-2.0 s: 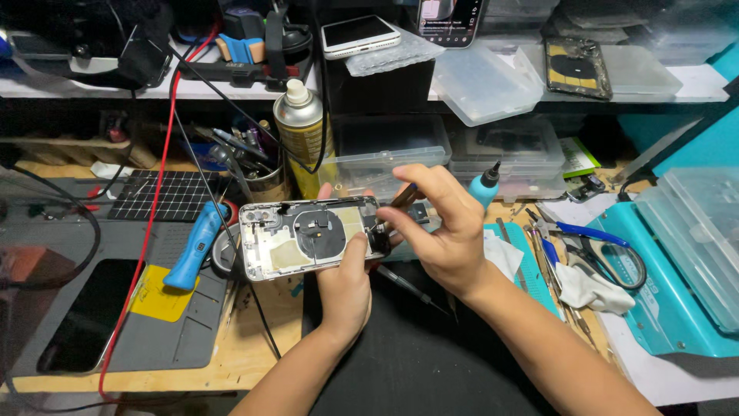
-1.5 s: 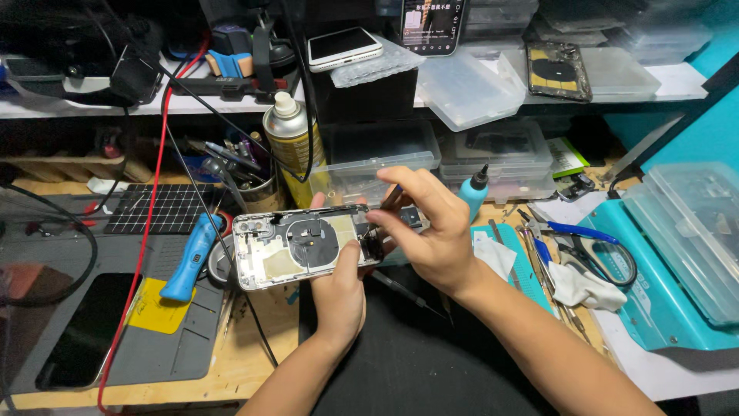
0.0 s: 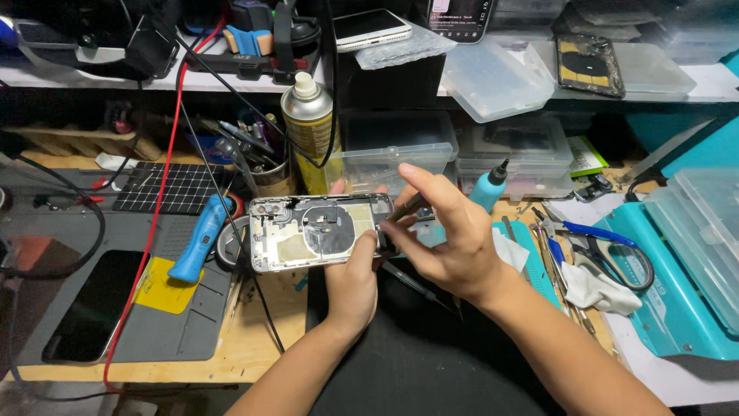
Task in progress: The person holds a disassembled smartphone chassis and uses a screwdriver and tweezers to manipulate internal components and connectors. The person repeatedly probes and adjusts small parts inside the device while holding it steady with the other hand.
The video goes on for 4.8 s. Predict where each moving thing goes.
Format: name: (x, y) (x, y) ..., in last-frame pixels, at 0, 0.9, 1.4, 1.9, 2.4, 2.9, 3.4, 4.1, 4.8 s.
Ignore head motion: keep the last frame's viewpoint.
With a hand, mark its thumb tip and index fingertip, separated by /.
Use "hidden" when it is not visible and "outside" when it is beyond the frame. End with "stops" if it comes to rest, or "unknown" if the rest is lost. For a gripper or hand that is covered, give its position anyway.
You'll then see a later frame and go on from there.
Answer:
open silver smartphone chassis: (321, 231) (330, 232) (410, 233) (382, 213) (311, 207) (326, 216) (336, 216) (344, 211) (338, 214)
bronze precision screwdriver with blue band: (404, 210) (434, 191) (480, 205) (502, 184) (443, 192) (455, 185) (456, 184) (475, 211) (451, 226)
left hand: (372, 236)/(341, 183) (402, 243)/(347, 173) (454, 262)/(440, 194) (422, 256)/(403, 192) (375, 244)/(334, 165) (371, 251)/(356, 166) (378, 234)/(366, 166) (389, 226)/(369, 159) (383, 226)/(359, 171)
right hand: (391, 226)/(408, 165) (409, 218)/(455, 145) (453, 218)/(483, 159) (481, 186)/(484, 159) (426, 198)/(424, 195) (440, 195)/(432, 185) (444, 192)/(444, 188) (468, 229)/(478, 217) (441, 239)/(459, 191)

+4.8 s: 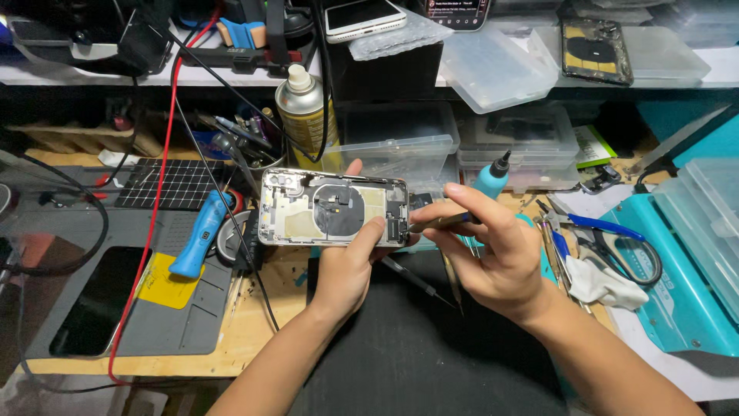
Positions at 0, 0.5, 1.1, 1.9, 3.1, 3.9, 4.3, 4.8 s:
open silver smartphone chassis: (333, 209) (333, 209) (330, 211) (328, 212) (323, 212) (324, 214) (318, 212) (274, 231)
bronze precision screwdriver with blue band: (445, 222) (440, 223) (432, 215) (426, 208) (418, 209) (422, 208) (421, 200) (426, 176)
left hand: (378, 221)/(354, 165) (378, 222)/(354, 166) (376, 219)/(350, 165) (371, 218)/(347, 168) (370, 217)/(345, 169) (370, 219)/(344, 168) (361, 220)/(336, 171) (319, 227)/(296, 182)
right hand: (435, 234)/(451, 186) (428, 235)/(443, 185) (418, 227)/(420, 190) (414, 220)/(413, 167) (411, 230)/(411, 169) (404, 222)/(422, 158) (413, 217)/(444, 133) (418, 189)/(423, 183)

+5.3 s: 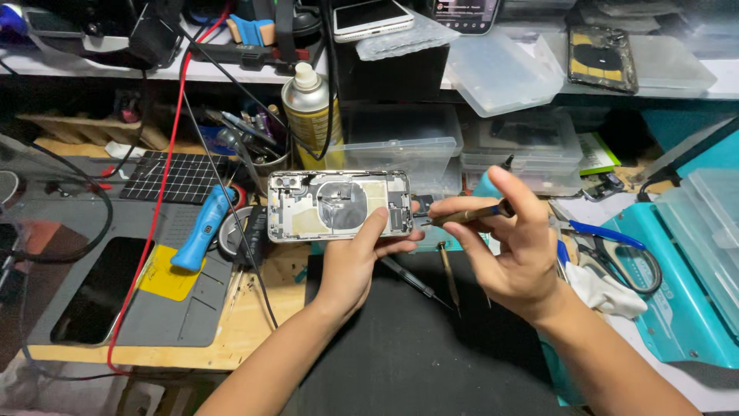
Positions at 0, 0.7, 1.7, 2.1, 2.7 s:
bronze precision screwdriver with blue band: (468, 216) (451, 220) (436, 211) (441, 209) (441, 205)
right hand: (453, 227)/(494, 172) (440, 232)/(462, 189) (428, 230)/(421, 174) (423, 218)/(436, 164) (433, 223)/(432, 162)

